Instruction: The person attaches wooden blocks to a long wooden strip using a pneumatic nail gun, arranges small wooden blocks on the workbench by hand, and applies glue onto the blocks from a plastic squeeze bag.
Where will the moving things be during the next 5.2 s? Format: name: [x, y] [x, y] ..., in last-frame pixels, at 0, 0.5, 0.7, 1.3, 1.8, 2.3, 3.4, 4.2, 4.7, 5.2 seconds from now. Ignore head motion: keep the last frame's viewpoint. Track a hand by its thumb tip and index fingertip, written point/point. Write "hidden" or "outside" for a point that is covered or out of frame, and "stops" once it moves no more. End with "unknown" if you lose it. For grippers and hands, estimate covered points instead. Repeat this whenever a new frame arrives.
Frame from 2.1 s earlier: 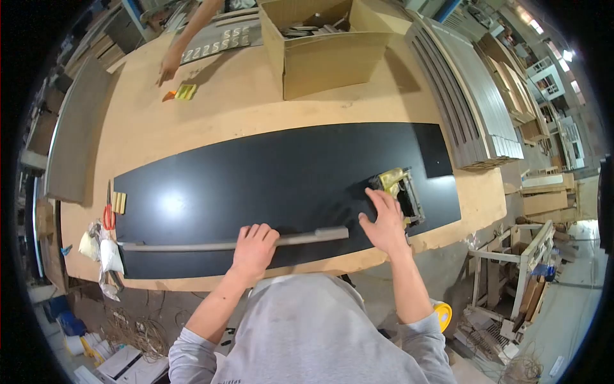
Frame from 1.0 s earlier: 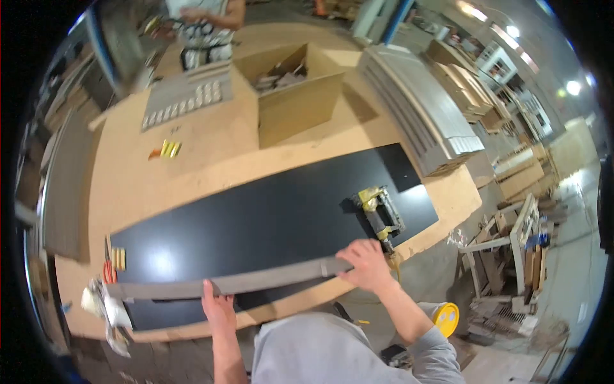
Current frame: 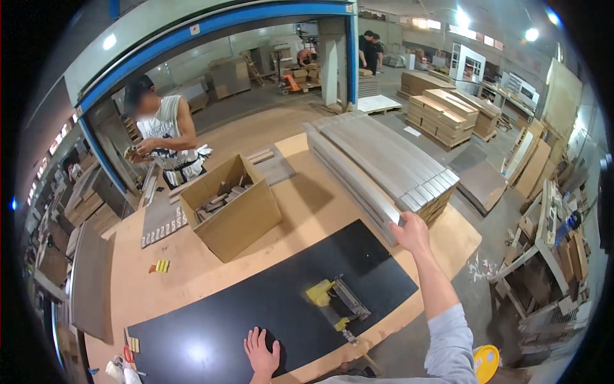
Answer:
long grey wooden strip: [347, 173] [341, 160] [340, 160] [334, 169] [334, 169] [334, 169] hidden hidden hidden hidden
left hand: [278, 344]/[263, 331] [276, 343]/[264, 332] [275, 343]/[263, 331] [274, 342]/[263, 331] [272, 343]/[260, 332] [278, 347]/[267, 335] [196, 377]/[179, 364] [137, 350]/[127, 342] [140, 347]/[128, 337] [158, 354]/[149, 343]
right hand: [392, 224]/[403, 217] [384, 203]/[393, 192] [387, 207]/[393, 195] [412, 201]/[429, 199] [425, 206]/[430, 204] [267, 348]/[266, 330] [217, 351]/[218, 331] [225, 345]/[225, 330] [222, 346]/[223, 331] [219, 346]/[221, 332]

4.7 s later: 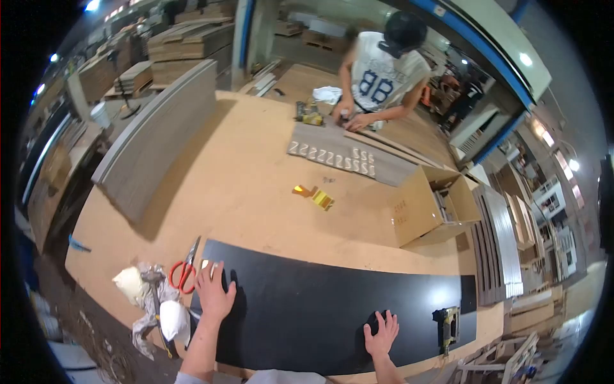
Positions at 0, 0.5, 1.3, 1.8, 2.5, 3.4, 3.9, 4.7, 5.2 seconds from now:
left hand: [231, 286]/[218, 264] [259, 306]/[253, 286] [283, 322]/[276, 304] [291, 315]/[282, 298] [341, 309]/[335, 292] stops
right hand: [365, 327]/[377, 313] [366, 327]/[378, 314] [367, 327]/[379, 315] [366, 328]/[378, 315] [430, 192]/[430, 188] [408, 197]/[408, 191] [414, 202]/[414, 196] [419, 208]/[418, 203] [423, 212]/[422, 207]

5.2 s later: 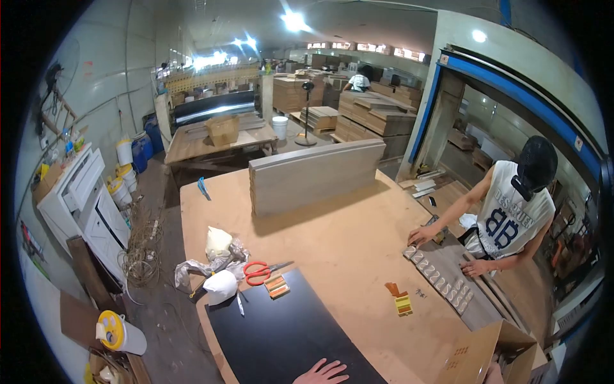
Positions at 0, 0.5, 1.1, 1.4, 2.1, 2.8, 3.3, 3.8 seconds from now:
handful of small wooden blocks: hidden [510, 360] outside [356, 383] [355, 372] hidden hidden hidden
small wooden block: hidden hidden hidden hidden [386, 383] outside outside outside
left hand: outside/[347, 377] outside/[347, 375] outside/[339, 379] [332, 383]/[337, 382] [339, 375]/[357, 369] [339, 351]/[347, 344] [340, 354]/[346, 346] outside/[364, 382]
right hand: [478, 367]/[482, 363] [508, 357]/[511, 353] outside [360, 379]/[370, 375] outside outside outside outside

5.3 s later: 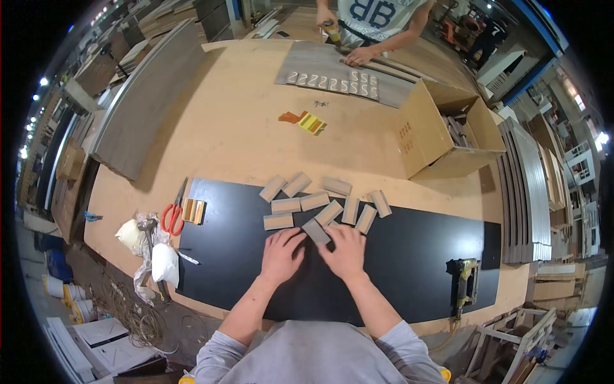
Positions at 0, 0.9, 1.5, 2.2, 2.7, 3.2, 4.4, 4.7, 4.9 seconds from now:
small wooden block: [316, 232] [333, 216] stops
right hand: [321, 246]/[326, 227] [377, 210]/[381, 199] [428, 128]/[433, 127] unknown

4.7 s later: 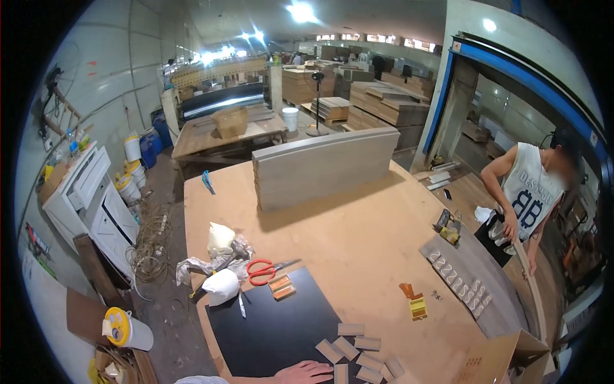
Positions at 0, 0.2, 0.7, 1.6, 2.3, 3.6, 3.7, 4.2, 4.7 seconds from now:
handful of small wooden blocks: hidden hidden [534, 376] outside outside hidden hidden hidden hidden
left hand: outside/[332, 375] outside/[332, 375] outside/[331, 376] outside outside outside outside outside outside
right hand: [492, 359]/[496, 362] [496, 365]/[499, 368] [547, 370]/[543, 368] outside outside outside outside outside outside

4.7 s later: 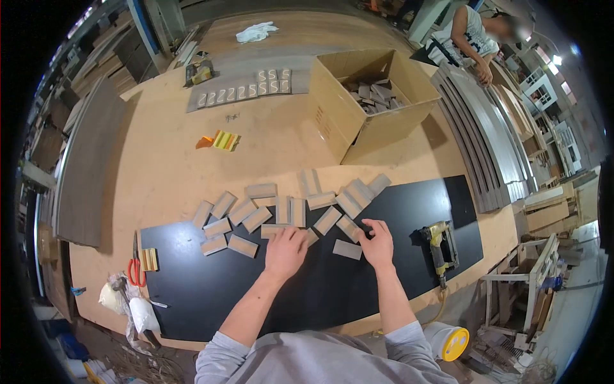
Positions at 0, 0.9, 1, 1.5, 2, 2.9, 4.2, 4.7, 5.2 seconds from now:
small wooden block: [379, 184] [379, 184] [379, 184] [379, 184] [379, 184] [365, 173] [345, 179] stops
small wooden block: [350, 228] [341, 232] [341, 232] [341, 232] [341, 232] [341, 232] [341, 232] [347, 223] [303, 285]
left hand: [306, 244]/[306, 233] [308, 262]/[306, 240] [309, 262]/[307, 241] [309, 263]/[308, 245] [309, 263]/[309, 247] [309, 263]/[308, 246] [301, 269]/[296, 251] [300, 267]/[295, 250] [288, 261]/[293, 256]
right hand: [360, 229]/[365, 220] [366, 201]/[372, 193] [364, 205]/[370, 195] [354, 205]/[358, 192] [361, 199]/[368, 190] [372, 172]/[369, 168] [349, 246]/[355, 235] [346, 224]/[353, 210] [313, 276]/[311, 252]

